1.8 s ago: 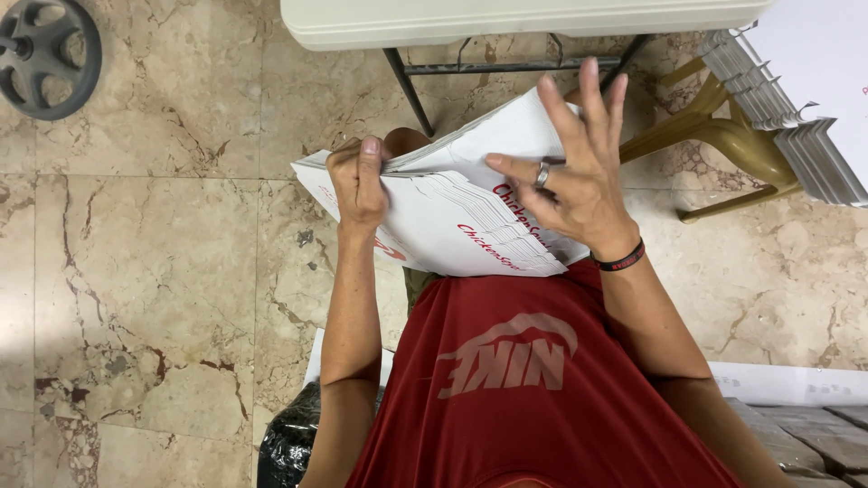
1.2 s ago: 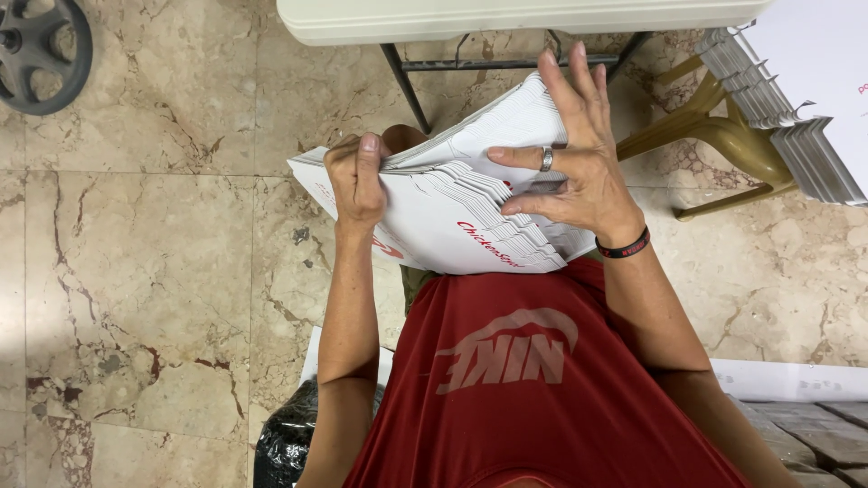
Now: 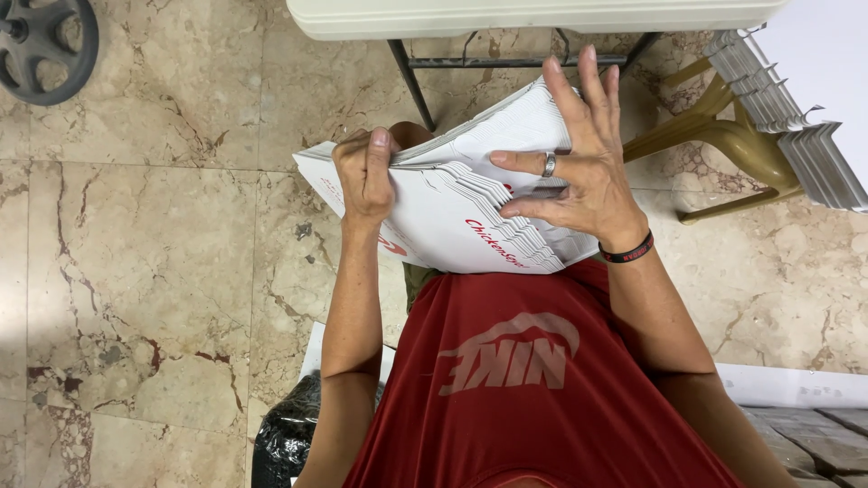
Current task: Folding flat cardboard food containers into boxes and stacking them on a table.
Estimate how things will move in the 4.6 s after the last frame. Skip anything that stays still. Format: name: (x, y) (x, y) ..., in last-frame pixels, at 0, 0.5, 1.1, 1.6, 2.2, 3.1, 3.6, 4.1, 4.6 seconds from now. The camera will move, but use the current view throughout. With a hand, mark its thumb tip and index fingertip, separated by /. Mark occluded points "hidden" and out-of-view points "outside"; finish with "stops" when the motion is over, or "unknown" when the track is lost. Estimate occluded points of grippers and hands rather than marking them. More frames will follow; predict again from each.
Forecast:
stack of flat white ChickenSeyo box blanks: (450, 198) (450, 199) (450, 199) (453, 198) (495, 196) (624, 139) (487, 140) (498, 156) (492, 168)
thin bunch of white ChickenSeyo box blanks: hidden hidden hidden hidden hidden (525, 146) outside outside outside
left hand: (379, 135)/(401, 165) (379, 135)/(399, 167) (381, 135)/(399, 169) (381, 135)/(401, 169) (548, 75)/(521, 109) (526, 92)/(535, 79) outside (540, 132)/(512, 80) (423, 90)/(377, 64)
right hand: (498, 207)/(492, 151) (499, 185)/(503, 150) (489, 215)/(485, 156) (492, 200)/(487, 158) (589, 148)/(607, 126) (654, 154)/(606, 140) (698, 182)/(687, 159) outside outside

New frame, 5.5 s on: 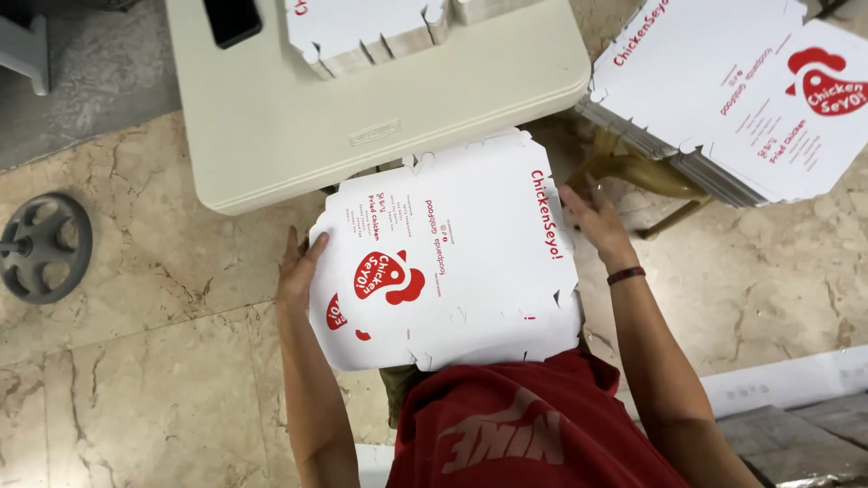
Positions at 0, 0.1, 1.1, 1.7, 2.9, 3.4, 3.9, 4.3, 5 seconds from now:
stack of flat white ChickenSeyo box blanks: (445, 255) (443, 261) (439, 279) (364, 167) outside outside outside outside outside
left hand: (335, 233)/(298, 226) (326, 239)/(304, 236) (346, 264)/(342, 269) (207, 259)/(166, 233) (170, 47)/(19, 11) outside (120, 23)/outside (170, 55)/(56, 6) (171, 50)/(82, 21)
right hand: (556, 182)/(577, 177) (546, 159)/(572, 144) (512, 217)/(555, 216) (566, 116)/(595, 100) outside outside outside outside outside

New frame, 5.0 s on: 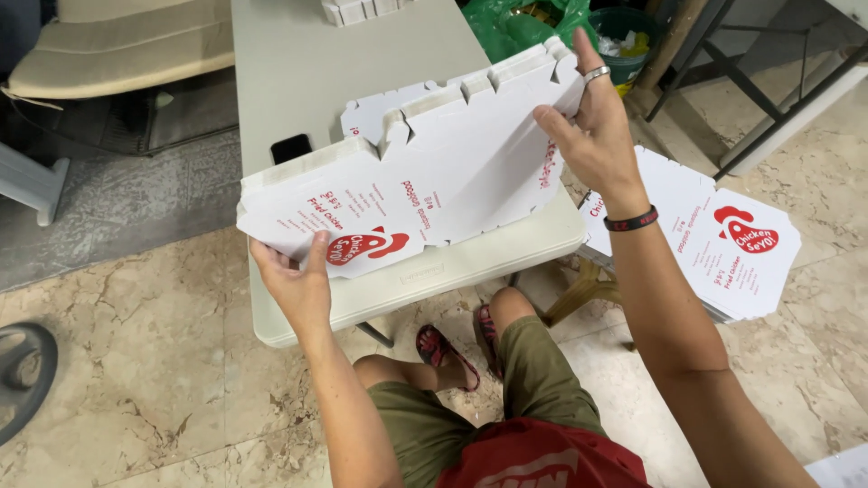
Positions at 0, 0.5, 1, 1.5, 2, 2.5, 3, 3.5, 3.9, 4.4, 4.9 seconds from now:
stack of flat white ChickenSeyo box blanks: (418, 169) (423, 172) (435, 171) (431, 170) (428, 162) (434, 116) (452, 136) (453, 133) (452, 138) (445, 130) (439, 129)
left hand: (324, 230)/(261, 211) (322, 244)/(253, 224) (314, 248)/(276, 231) (324, 235)/(274, 212) (326, 234)/(276, 214) (318, 124)/(306, 106) (356, 126)/(348, 119) (359, 130)/(343, 135) (365, 121)/(341, 132) (362, 103)/(351, 124) (361, 102)/(351, 127)
right hand: (544, 103)/(581, 32) (560, 131)/(562, 92) (551, 140)/(547, 116) (563, 138)/(555, 128) (562, 135)/(555, 125) (571, 59)/(580, 64) (543, 82)/(543, 80) unknown

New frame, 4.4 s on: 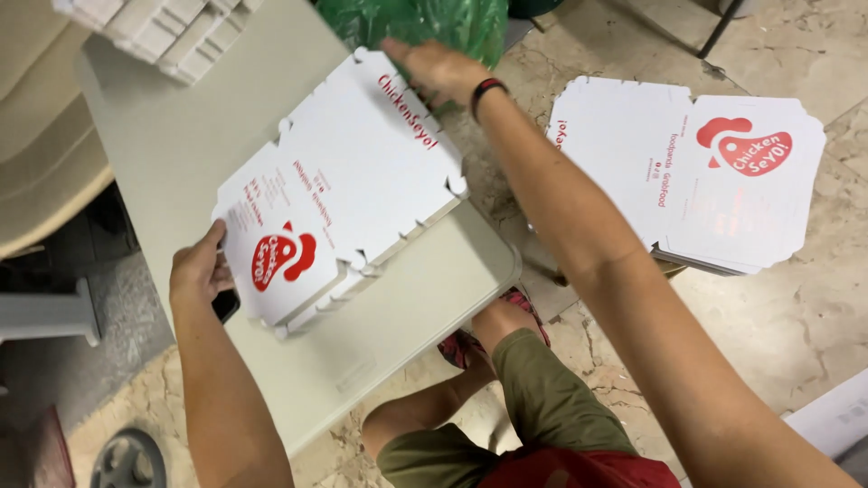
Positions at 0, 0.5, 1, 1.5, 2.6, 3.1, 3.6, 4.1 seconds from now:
stack of flat white ChickenSeyo box blanks: (339, 187) (333, 188) (333, 225) stops
stack of flat white ChickenSeyo box blanks: (685, 175) (685, 175) (623, 185) (667, 168) (662, 176) (672, 175) (733, 222) (690, 270)
left hand: (223, 223)/(224, 249) (220, 223)/(229, 247) (542, 419)/(547, 388) (497, 425)/(489, 394) (455, 445)/(446, 419) (437, 450)/(423, 429) (588, 341)/(620, 321) (669, 333)/(645, 320)
right hand: (380, 42)/(402, 57) (442, 67)/(465, 45) (717, 215)/(736, 228) (754, 204)/(803, 203) (548, 301)/(558, 303) (771, 203)/(803, 210) (797, 301)/(805, 276) (717, 412)/(679, 395)

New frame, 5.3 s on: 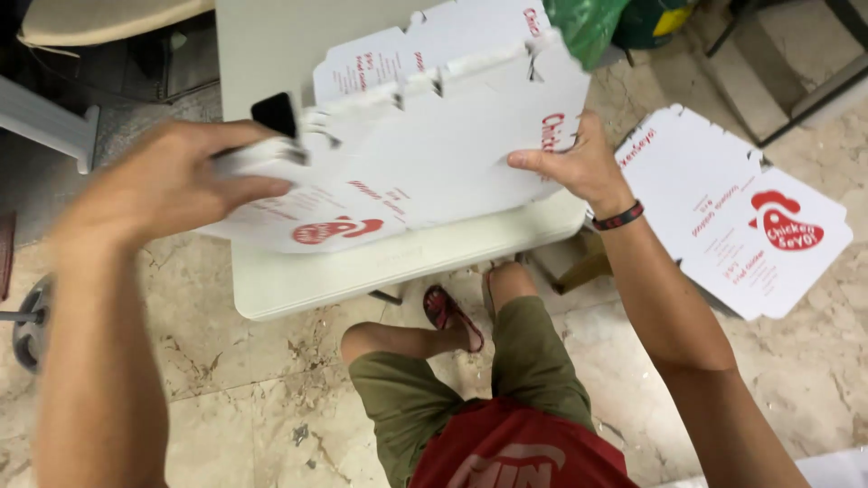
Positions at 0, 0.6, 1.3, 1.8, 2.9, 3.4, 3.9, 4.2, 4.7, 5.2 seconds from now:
stack of flat white ChickenSeyo box blanks: (414, 156) (373, 153) (372, 179) (381, 162) (381, 170) (417, 336) (426, 400) (431, 389) (423, 388) (418, 425)
left hand: (281, 188)/(283, 155) (244, 197)/(171, 155) (232, 224)/(90, 191) (234, 227)/(136, 180) (270, 219)/(234, 201) (272, 368)/(258, 351) (335, 406)/(337, 408) (346, 389)/(348, 385) (330, 399)/(338, 404) (313, 439)/(305, 393)
right hand: (514, 157)/(528, 132) (525, 124)/(531, 113) (496, 136)/(528, 110) (527, 137)/(554, 105) (501, 142)/(513, 112) (551, 324)/(588, 285) (480, 342)/(515, 358) (441, 310)/(464, 284) (393, 296)/(430, 301) (413, 415)/(431, 364)

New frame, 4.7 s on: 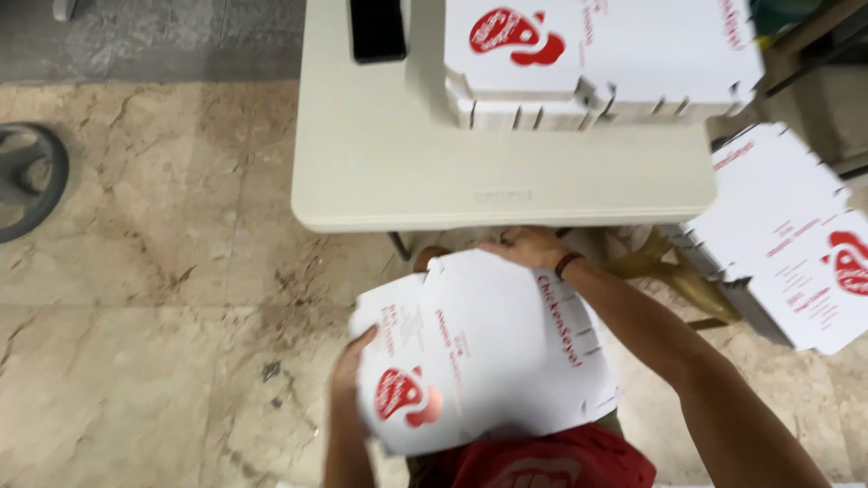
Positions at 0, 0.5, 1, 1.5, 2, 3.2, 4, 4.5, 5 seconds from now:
stack of flat white ChickenSeyo box blanks: (481, 350) (483, 388) (507, 398) (532, 419) (529, 433) (544, 454) (534, 457) stops
left hand: (370, 340)/(368, 347) (329, 379)/(326, 327) (358, 376)/(354, 330) (496, 339)/(488, 349) (469, 337)/(462, 365) (428, 388)/(443, 410) (435, 378)/(449, 405) stops
right hand: (477, 243)/(506, 259) (563, 382)/(592, 327) (573, 419)/(617, 378) (518, 400)/(571, 371) (490, 405)/(539, 366) (635, 454)/(617, 404) (628, 476)/(618, 424) outside/(604, 440) (620, 473)/(608, 442)

